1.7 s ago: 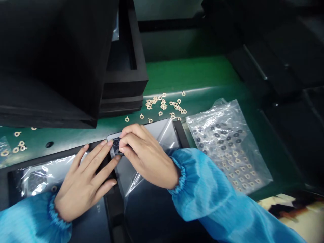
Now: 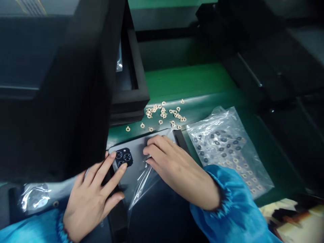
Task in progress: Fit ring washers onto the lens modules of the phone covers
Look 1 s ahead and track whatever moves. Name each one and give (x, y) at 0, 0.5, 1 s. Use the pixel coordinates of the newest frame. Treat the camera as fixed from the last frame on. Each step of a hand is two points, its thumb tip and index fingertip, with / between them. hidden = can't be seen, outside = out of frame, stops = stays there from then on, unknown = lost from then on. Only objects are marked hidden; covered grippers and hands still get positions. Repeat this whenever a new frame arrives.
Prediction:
left hand: (123, 188)/(126, 164) (125, 177)/(127, 151) (142, 201)/(133, 177)
right hand: (149, 156)/(146, 158) (150, 153)/(148, 160) (140, 197)/(132, 193)

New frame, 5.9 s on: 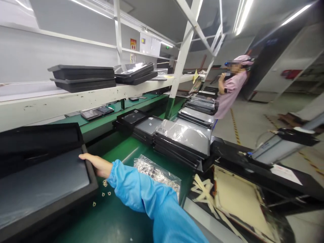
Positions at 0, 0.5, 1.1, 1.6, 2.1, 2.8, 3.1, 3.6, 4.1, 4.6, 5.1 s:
black foam tray with dark covers: (38, 175) (103, 142) (119, 144) (114, 141) (115, 145) (117, 149) stops
pile of loose gold ring washers: (105, 186) (105, 186) (105, 186) (105, 186) (105, 186) (103, 222) (112, 218) outside outside outside outside
right hand: (81, 147)/(78, 155) (148, 132)/(135, 132) (144, 142)/(134, 142) (129, 137)/(126, 140) (131, 144)/(127, 147) (131, 154)/(128, 156) (131, 159)/(129, 160) (101, 228)/(100, 204) (107, 219)/(105, 205) outside outside

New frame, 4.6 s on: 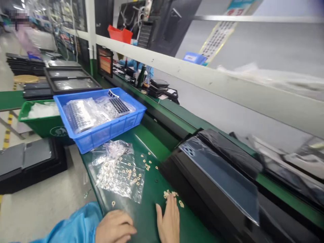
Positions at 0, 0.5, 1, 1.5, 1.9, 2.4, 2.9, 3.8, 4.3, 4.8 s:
left hand: outside/(138, 237) (107, 170)/(102, 174) (109, 170)/(105, 174) (102, 163)/(96, 166) (96, 178)/(105, 176) (94, 169)/(98, 173) (95, 160)/(99, 159) (109, 171)/(117, 157) (109, 166)/(115, 158) (95, 172)/(98, 163)
right hand: (158, 207)/(171, 196) (139, 200)/(137, 193) (108, 199)/(110, 180) (113, 199)/(114, 182) (111, 202)/(110, 190) (109, 208)/(109, 193) (117, 207)/(116, 196) (116, 181)/(123, 164) (119, 181)/(124, 166) (122, 184)/(119, 177)

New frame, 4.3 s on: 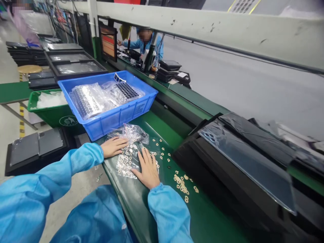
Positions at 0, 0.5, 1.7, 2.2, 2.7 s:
left hand: (122, 153)/(128, 145) (109, 158)/(111, 149) (53, 233)/(52, 227) (64, 215)/(64, 213) (57, 228)/(57, 227)
right hand: (133, 168)/(138, 153) (137, 170)/(134, 163) (123, 168)/(118, 168) (69, 181)/(72, 176) (85, 202)/(77, 201)

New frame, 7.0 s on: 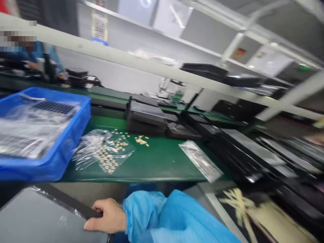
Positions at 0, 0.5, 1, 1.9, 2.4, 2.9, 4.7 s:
black foam tray with grey film-wrapped covers: (48, 219) (149, 176) (173, 171) (171, 166) stops
right hand: (86, 230)/(93, 221) (196, 170)/(196, 180) (189, 158)/(187, 159) (150, 151)/(148, 150) (152, 146)/(150, 146) (150, 148)/(149, 149) (179, 100)/(175, 103)

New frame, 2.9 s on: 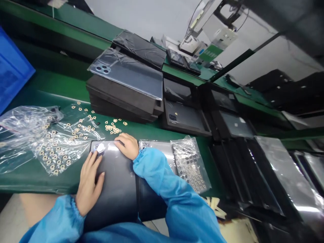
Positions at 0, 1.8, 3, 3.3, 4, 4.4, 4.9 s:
left hand: (103, 174)/(103, 158) (119, 173)/(122, 164) (113, 176)/(116, 161) (112, 180)/(114, 164) (97, 181)/(103, 166) (97, 181)/(105, 167) (96, 181)/(105, 168)
right hand: (114, 142)/(114, 143) (183, 60)/(169, 69) (94, 131)/(94, 126) (106, 144)/(104, 148) (100, 151)/(95, 149) (98, 151)/(95, 151) (96, 149)/(94, 152)

